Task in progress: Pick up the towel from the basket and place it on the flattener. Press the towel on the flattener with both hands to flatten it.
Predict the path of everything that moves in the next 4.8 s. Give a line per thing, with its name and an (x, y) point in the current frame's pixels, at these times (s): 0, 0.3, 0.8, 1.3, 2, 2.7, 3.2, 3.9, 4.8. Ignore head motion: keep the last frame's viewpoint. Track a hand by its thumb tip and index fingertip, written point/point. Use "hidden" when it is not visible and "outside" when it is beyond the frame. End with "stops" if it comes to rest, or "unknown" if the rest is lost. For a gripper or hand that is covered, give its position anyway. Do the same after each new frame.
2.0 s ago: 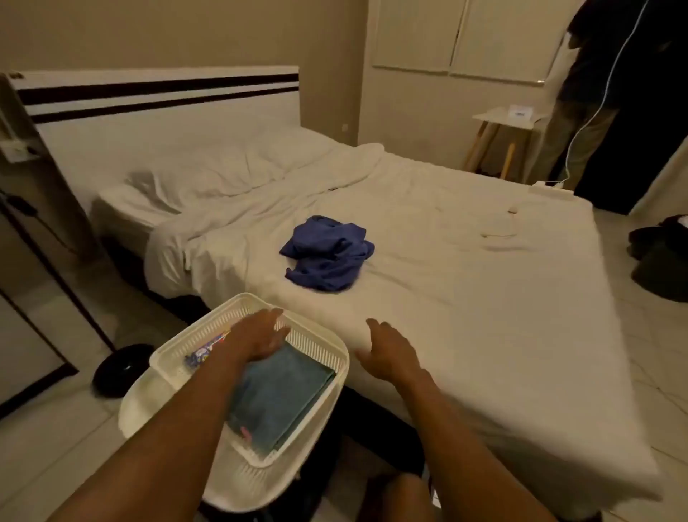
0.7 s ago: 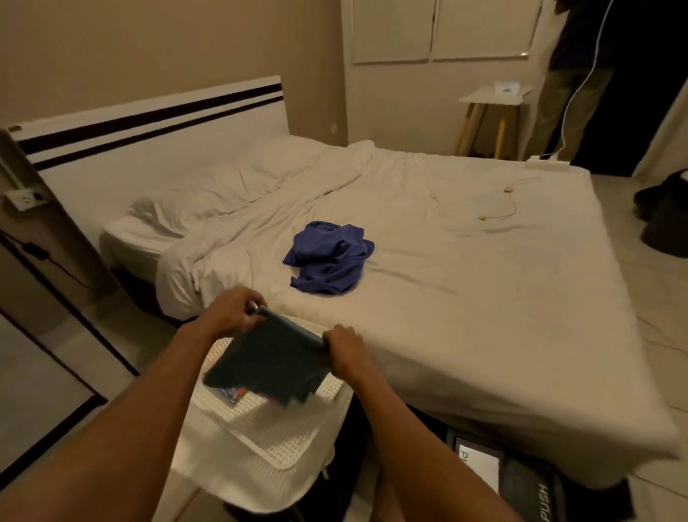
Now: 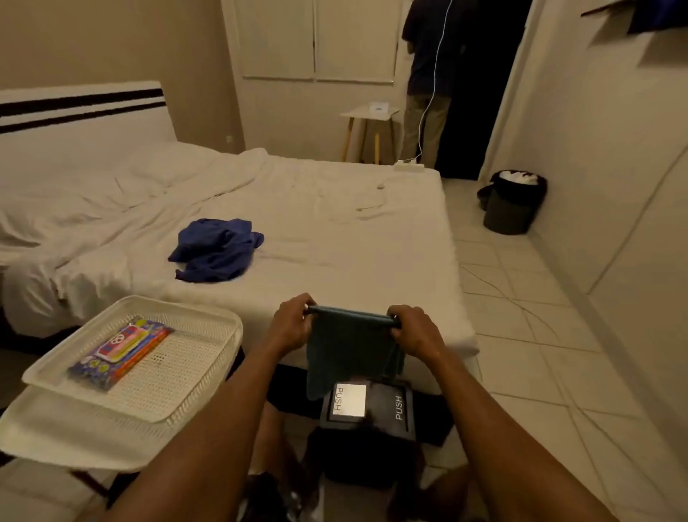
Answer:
blue folded towel: (353, 347) (377, 413) (386, 414) (387, 404) (388, 403) (390, 413) (390, 411) (394, 423) (398, 425)
left hand: (309, 317)/(311, 314) (340, 383)/(338, 381) (358, 381)/(356, 379) (346, 390)/(342, 375) (350, 392)/(345, 373) stops
right hand: (392, 331)/(387, 327) (413, 394)/(415, 390) (416, 394)/(418, 392) (364, 393)/(374, 371) (369, 390)/(384, 368) (372, 399)/(386, 378) (372, 400)/(383, 379) (376, 419)/(392, 399) (380, 417)/(396, 399)

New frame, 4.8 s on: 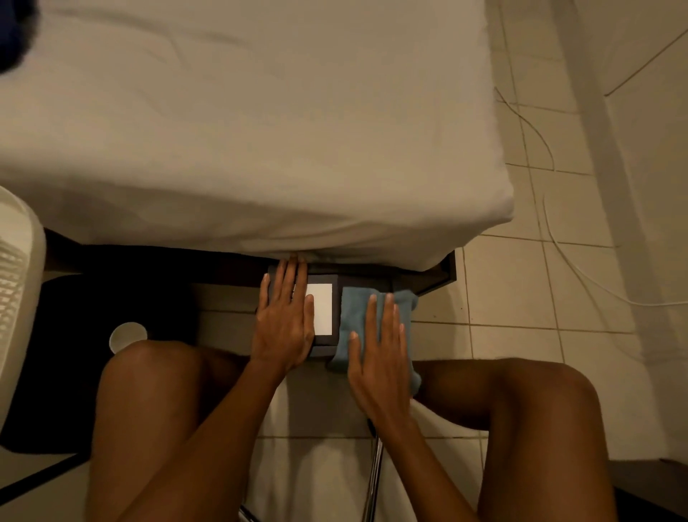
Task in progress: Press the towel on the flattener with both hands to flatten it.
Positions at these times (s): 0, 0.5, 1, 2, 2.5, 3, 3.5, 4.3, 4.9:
blue folded towel: (376, 333) (376, 324) (374, 327) (370, 314) (372, 325) (372, 317) (373, 330) (372, 318) (376, 323)
right hand: (352, 331)/(373, 298) (358, 309)/(382, 277) (347, 326)/(370, 292) (344, 298)/(354, 263) (340, 327)/(346, 291) (342, 302)/(346, 267) (341, 331)/(348, 295) (340, 305)/(344, 269) (350, 309)/(361, 273)

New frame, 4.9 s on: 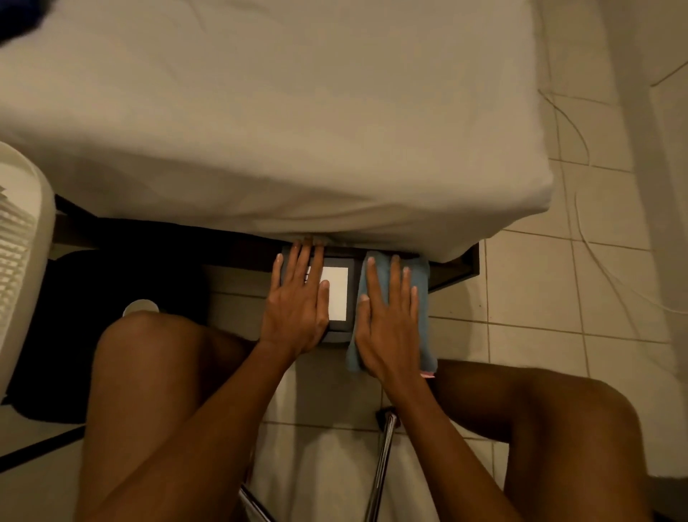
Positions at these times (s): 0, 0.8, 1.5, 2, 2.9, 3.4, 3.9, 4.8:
blue folded towel: (392, 313) (399, 321) (395, 330) (392, 327) (388, 313) (394, 304) (402, 317) (402, 311)
left hand: (323, 282)/(314, 246) (328, 283)/(315, 243) (328, 283)/(320, 243) (327, 282)/(321, 246) (326, 283)/(323, 245) (328, 284)/(324, 247) (329, 284)/(326, 246) (332, 281)/(327, 242)
right hand: (366, 297)/(379, 260) (372, 315)/(393, 283) (370, 325)/(394, 296) (356, 321)/(376, 287) (359, 302)/(370, 265) (363, 280)/(373, 244) (379, 298)/(400, 265) (392, 287)/(412, 256)

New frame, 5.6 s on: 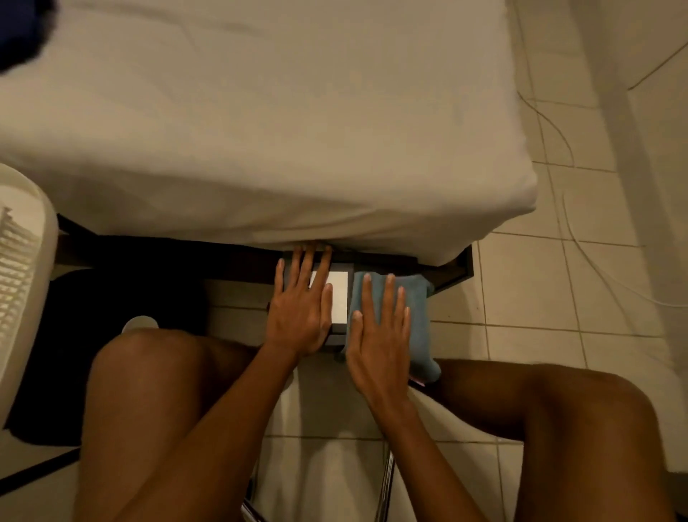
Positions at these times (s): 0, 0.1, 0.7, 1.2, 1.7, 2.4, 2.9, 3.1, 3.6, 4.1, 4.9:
blue folded towel: (391, 325) (391, 326) (389, 320) (389, 314) (387, 305) (388, 305) (389, 313) (381, 313) (377, 310) (382, 309) (370, 301)
left hand: (327, 286)/(323, 250) (327, 287)/(323, 251) (329, 286)/(323, 251) (326, 287)/(322, 251) (327, 285)/(322, 249) (326, 283)/(321, 248) (318, 281)/(311, 249) (305, 276)/(294, 246) (299, 279)/(287, 248) stops
right hand: (357, 313)/(373, 281) (351, 313)/(365, 281) (361, 312)/(378, 275) (361, 298)/(381, 264) (369, 279)/(391, 251) (363, 282)/(381, 250) (359, 313)/(364, 277) (347, 287)/(360, 252) (334, 305)/(340, 267) (350, 289)/(358, 254) (322, 277)/(327, 242)

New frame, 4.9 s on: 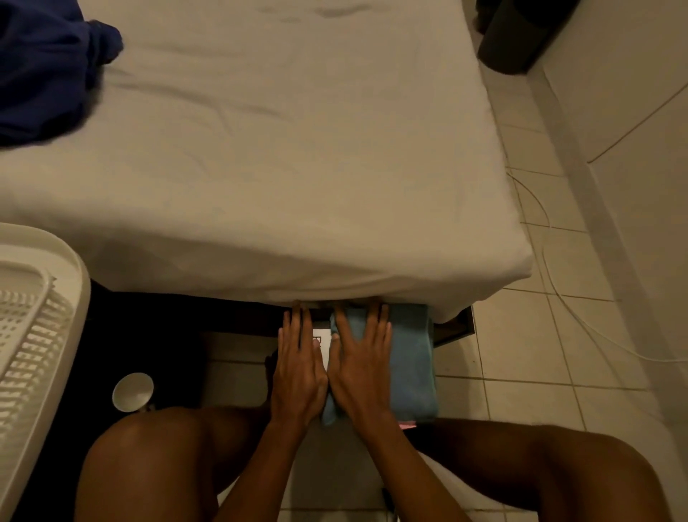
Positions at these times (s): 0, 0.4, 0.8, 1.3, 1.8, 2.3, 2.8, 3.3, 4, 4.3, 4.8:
blue folded towel: (384, 363) (395, 371) (402, 372) (405, 371) (407, 370) (402, 384) (407, 378) (402, 363) (404, 368) (405, 360) (402, 356)
left hand: (315, 340)/(303, 308) (319, 348)/(316, 313) (349, 354)/(347, 317) unknown
right hand: (336, 337)/(341, 303) (361, 341)/(374, 310) (372, 356)/(382, 320) unknown

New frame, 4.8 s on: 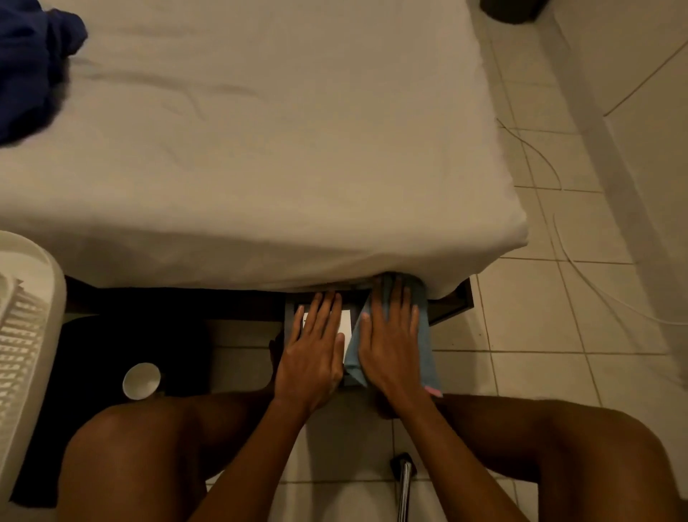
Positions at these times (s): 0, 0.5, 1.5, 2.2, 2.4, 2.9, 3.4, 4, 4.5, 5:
blue folded towel: (393, 335) (395, 357) (395, 351) (397, 358) (397, 353) (394, 350) (395, 360) (394, 352) stops
right hand: (367, 316)/(384, 284) (359, 366)/(368, 325) (361, 333)/(369, 296) (363, 345)/(375, 309) (369, 340)/(382, 304) (372, 330)/(380, 296) (366, 344)/(371, 308) (363, 337)/(371, 300) (367, 344)/(381, 307) (372, 336)/(386, 299)

